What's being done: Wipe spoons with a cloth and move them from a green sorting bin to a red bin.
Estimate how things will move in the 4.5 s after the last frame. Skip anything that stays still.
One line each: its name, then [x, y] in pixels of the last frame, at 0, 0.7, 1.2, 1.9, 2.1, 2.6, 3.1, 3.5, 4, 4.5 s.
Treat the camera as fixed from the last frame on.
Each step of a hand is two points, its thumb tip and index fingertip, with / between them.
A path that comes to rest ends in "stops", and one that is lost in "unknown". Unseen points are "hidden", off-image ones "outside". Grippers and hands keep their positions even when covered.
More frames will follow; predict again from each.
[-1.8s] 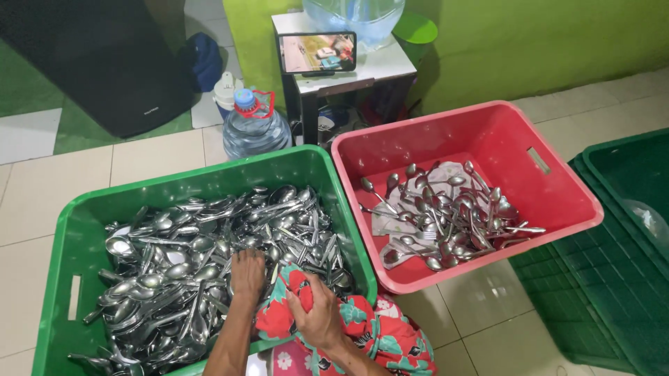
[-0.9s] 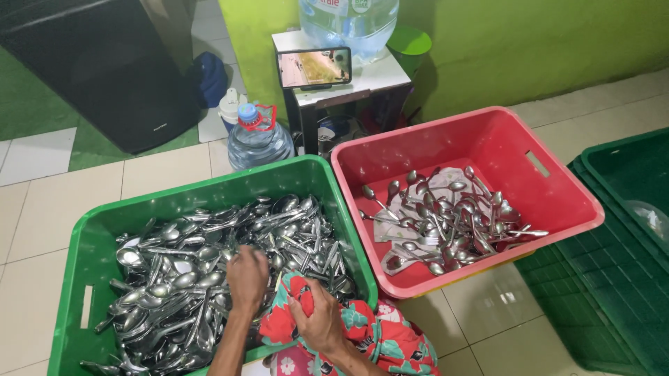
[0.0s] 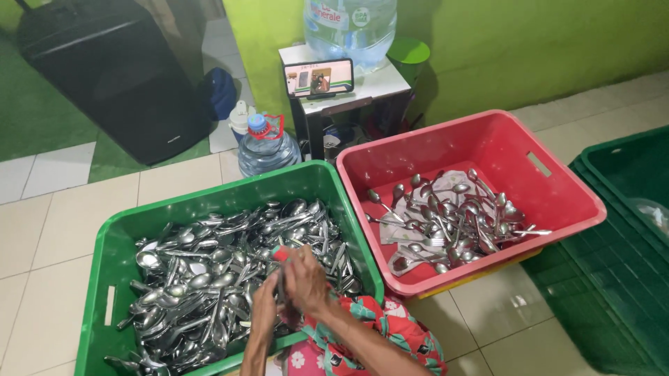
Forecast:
metal spoon: [280, 287] [283, 285] [269, 286] [249, 289] [232, 292] [287, 304] [279, 290] [295, 293] [284, 293] [297, 285]
left hand: [274, 276]/[287, 272] [277, 279]/[279, 265] [271, 272]/[275, 264] [234, 266]/[248, 257] [212, 268]/[226, 256] [273, 263]/[277, 245] [257, 258]/[273, 240] [280, 266]/[287, 243] [268, 268]/[269, 248] [300, 295]/[295, 298]
right hand: [287, 260]/[281, 251] [289, 270]/[286, 260] [283, 276]/[281, 263] [273, 315]/[272, 315] [280, 309]/[277, 311] [282, 272]/[283, 270] [298, 258]/[297, 248] [292, 260]/[287, 242] [299, 259]/[292, 240] [299, 258]/[304, 258]

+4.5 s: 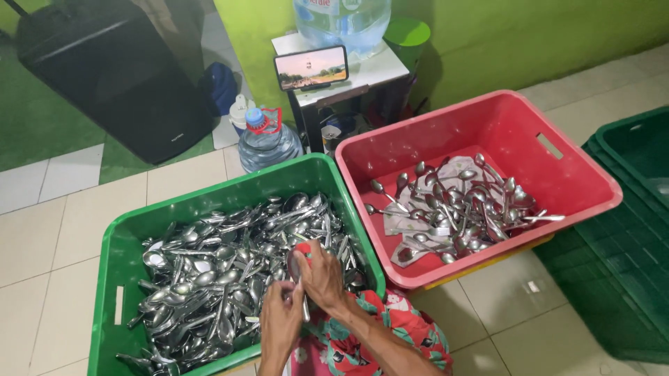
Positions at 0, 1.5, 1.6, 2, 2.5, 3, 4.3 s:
red floral cloth: [361, 316] [362, 321] [361, 318] [350, 327] [343, 325] [344, 324] [357, 319]
metal spoon: [298, 280] [287, 296] [287, 295] [287, 292] [288, 294] [285, 286] hidden
left hand: [301, 289]/[297, 293] [283, 302]/[283, 300] [294, 307]/[285, 296] [277, 307]/[282, 306] [288, 307]/[295, 307] [284, 308]/[281, 285] [239, 281]/[270, 259]
right hand: [298, 253]/[303, 252] [292, 278]/[286, 270] [278, 291]/[275, 284] [301, 261]/[295, 254] [308, 258]/[304, 253] [314, 256]/[309, 252] [268, 298]/[262, 291]

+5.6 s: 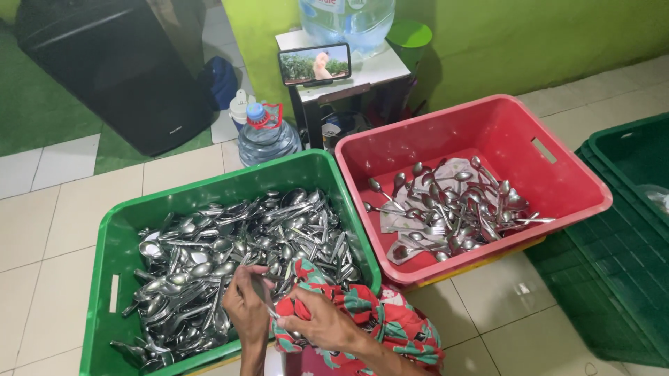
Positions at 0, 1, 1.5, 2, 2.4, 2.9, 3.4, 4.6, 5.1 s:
red floral cloth: [353, 313] [338, 319] [358, 320] [361, 317] [361, 314] [350, 311] [358, 312] [359, 314] [354, 322]
metal spoon: [264, 297] [288, 265] [268, 267] [283, 287] [282, 288] [258, 282] [281, 291] [222, 275] hidden
left hand: [244, 269]/[267, 270] [258, 229]/[286, 221] [249, 245]/[273, 231] [260, 264]/[281, 238] [273, 262]/[280, 251] [244, 272]/[255, 256] [255, 268]/[268, 258] [208, 268]/[212, 261] [240, 227]/[245, 218]
right hand: [284, 322]/[284, 309] [299, 246]/[291, 238] [290, 298]/[297, 311] [291, 274]/[282, 249] [294, 284]/[288, 267] [315, 261]/[311, 248] [305, 271]/[299, 256] [306, 269]/[308, 267] [310, 279]/[313, 270]

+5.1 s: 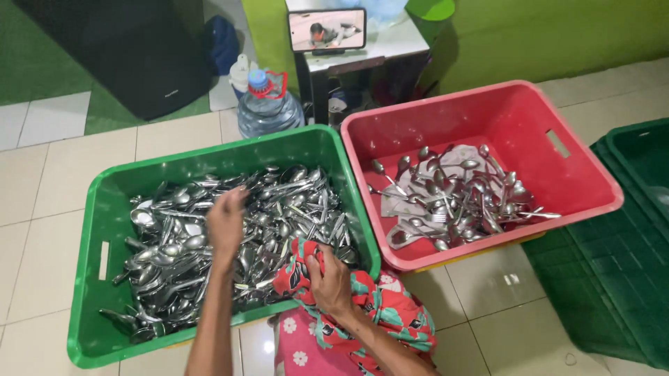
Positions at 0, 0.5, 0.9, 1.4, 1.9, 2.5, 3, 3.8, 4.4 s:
red floral cloth: [353, 303] [353, 287] [359, 282] [354, 299] [341, 307] [332, 286] [334, 247] [327, 238] [331, 239]
metal spoon: hidden hidden hidden [248, 209] [289, 243] [268, 236] [283, 170] [291, 178] [305, 197]
left hand: [240, 199]/[245, 189] [242, 205]/[227, 202] [241, 206]/[240, 213] [253, 244]/[261, 239] [280, 263]/[286, 267] [258, 238]/[264, 236] [273, 197]/[276, 196] [280, 201]/[288, 207] [293, 211]/[304, 222]
right hand: [310, 257]/[314, 248] [311, 253]/[311, 244] [314, 249]/[316, 239] [313, 251]/[311, 232] [301, 212]/[294, 203] [311, 197]/[309, 189] [306, 152]/[307, 144] [309, 159]/[311, 152] [316, 154]/[322, 155]

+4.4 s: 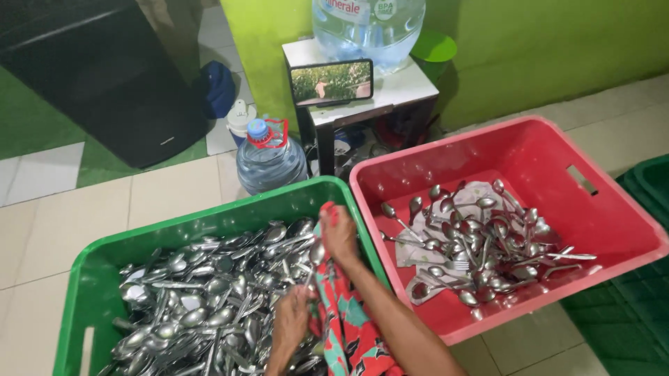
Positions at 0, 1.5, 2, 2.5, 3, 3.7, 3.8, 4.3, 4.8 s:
red floral cloth: [345, 311] [318, 325] [320, 324] [330, 332] [324, 305] [317, 304] [313, 306] [312, 320] [313, 321]
metal spoon: [314, 264] [263, 277] [264, 296] [238, 280] [277, 277] [250, 275] [249, 271] [247, 263] [245, 256]
left hand: [302, 283]/[314, 293] [245, 264]/[253, 249] [238, 263]/[260, 259] [223, 268]/[235, 263] [294, 273]/[295, 277] [259, 262]/[267, 261] [254, 261]/[255, 260] [259, 260]/[277, 250] [245, 263]/[266, 259]
right hand: [323, 215]/[330, 214] [271, 285]/[282, 289] [284, 263]/[276, 250] [272, 303]/[272, 306] [306, 235]/[305, 242] [316, 235]/[304, 245] [313, 239]/[300, 251] [296, 286]/[300, 290] [295, 288]/[295, 292]

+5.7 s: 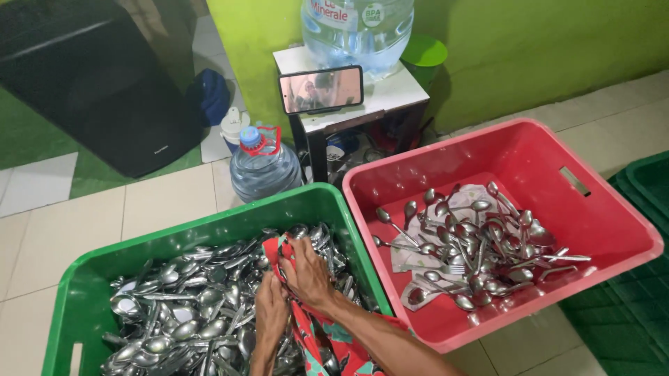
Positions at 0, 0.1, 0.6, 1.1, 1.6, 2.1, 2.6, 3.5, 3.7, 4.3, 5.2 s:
red floral cloth: [319, 324] [323, 326] [335, 329] [327, 324] [327, 326] [328, 339] [330, 335] [327, 332] [327, 332] [317, 340] [311, 342]
metal spoon: [262, 266] [265, 266] [278, 267] [270, 254] [286, 247] [243, 296] [253, 299] [275, 295] [273, 293] [248, 290] [244, 284]
left hand: [277, 277]/[285, 286] [278, 277]/[286, 287] [273, 280]/[277, 277] [280, 284]/[282, 277] [260, 272]/[260, 264] [204, 280]/[218, 268] [238, 273]/[244, 269] [256, 274]/[267, 270] [254, 274]/[263, 265] [225, 273]/[241, 264] [226, 274]/[243, 262]
right hand: [283, 259]/[288, 240] [286, 254]/[293, 240] [295, 250]/[292, 234] [279, 270]/[279, 269] [283, 263]/[290, 271] [274, 317]/[285, 316] [275, 275]/[291, 280] [273, 273]/[281, 266] [273, 274]/[279, 266] [266, 326]/[282, 321] [261, 315]/[276, 316]

